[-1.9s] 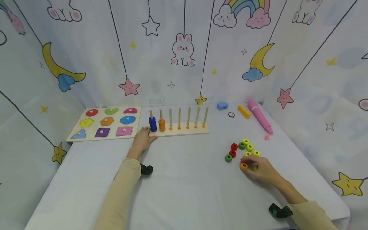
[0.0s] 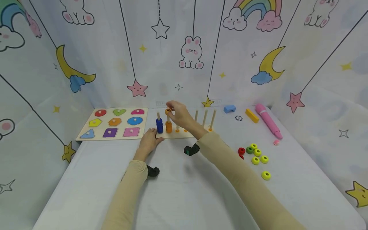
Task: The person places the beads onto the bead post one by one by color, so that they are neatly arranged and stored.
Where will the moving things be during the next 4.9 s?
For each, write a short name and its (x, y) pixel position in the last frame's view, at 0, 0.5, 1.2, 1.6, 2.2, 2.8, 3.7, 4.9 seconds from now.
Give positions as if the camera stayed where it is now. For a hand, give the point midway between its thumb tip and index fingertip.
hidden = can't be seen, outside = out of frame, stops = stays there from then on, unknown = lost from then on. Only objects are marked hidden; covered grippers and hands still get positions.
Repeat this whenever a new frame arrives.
orange bead: (168, 111) (169, 120) stops
red bead: (241, 151) (241, 151) (241, 151) (241, 151) (235, 144) (195, 120) (179, 129) (179, 129)
right hand: (167, 108) (186, 113) (235, 136) (243, 149) (235, 142) (195, 118) (184, 108) (239, 155)

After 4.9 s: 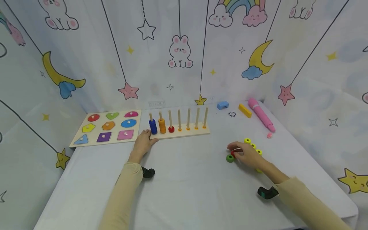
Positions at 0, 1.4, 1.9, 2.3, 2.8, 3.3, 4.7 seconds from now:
red bead: (233, 153) (188, 126) (171, 110) (170, 125) stops
green bead: (230, 158) (230, 158) (230, 158) (230, 158) (230, 158) (230, 158) (212, 137)
right hand: (232, 151) (187, 124) (169, 108) (169, 107) (189, 113) (215, 136) (212, 136)

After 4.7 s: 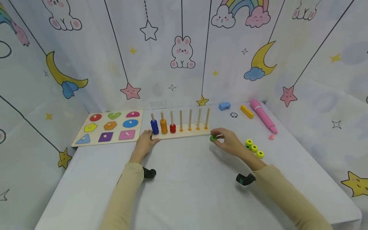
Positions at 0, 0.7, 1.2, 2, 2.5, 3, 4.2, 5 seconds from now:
green bead: (213, 138) (183, 109) (181, 129) stops
green bead: (248, 147) (248, 147) (248, 147) hidden hidden (246, 148) (207, 128) (181, 109)
right hand: (213, 137) (182, 108) (181, 107) (220, 127) (244, 141) (248, 146) (207, 126) (180, 108)

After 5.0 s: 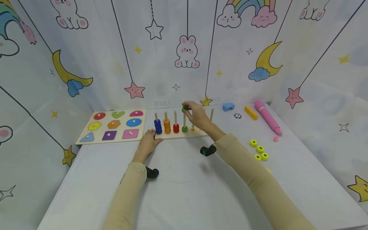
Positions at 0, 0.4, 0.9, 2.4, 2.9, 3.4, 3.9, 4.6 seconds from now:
green bead: (185, 109) (184, 126) stops
yellow bead: (253, 143) (253, 143) (253, 143) (249, 141) (222, 131) (200, 115) (195, 108) (193, 129)
right hand: (184, 108) (185, 108) (204, 121) (249, 139) (222, 130) (200, 114) (194, 107) (203, 110)

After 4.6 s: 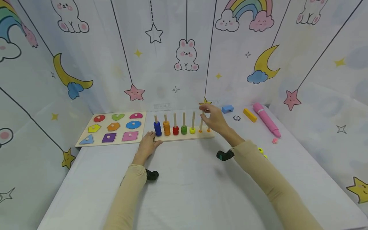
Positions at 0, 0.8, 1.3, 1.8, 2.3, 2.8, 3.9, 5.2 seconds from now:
yellow bead: (260, 151) (259, 152) (259, 152) (260, 153) (252, 147) (220, 132) (193, 113) (192, 128)
right hand: (202, 112) (247, 139) (259, 148) (262, 151) (252, 143) (221, 129) (194, 107) (242, 142)

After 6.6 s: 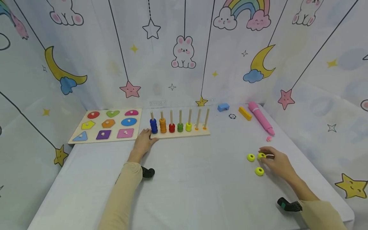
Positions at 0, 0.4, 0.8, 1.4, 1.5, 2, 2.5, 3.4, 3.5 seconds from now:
yellow bead: (262, 156) (238, 145) (207, 124) (192, 109) (191, 108) (189, 123) stops
right hand: (262, 155) (239, 144) (208, 122) (192, 107) (191, 107) (194, 108) (211, 125) (243, 154) (244, 155)

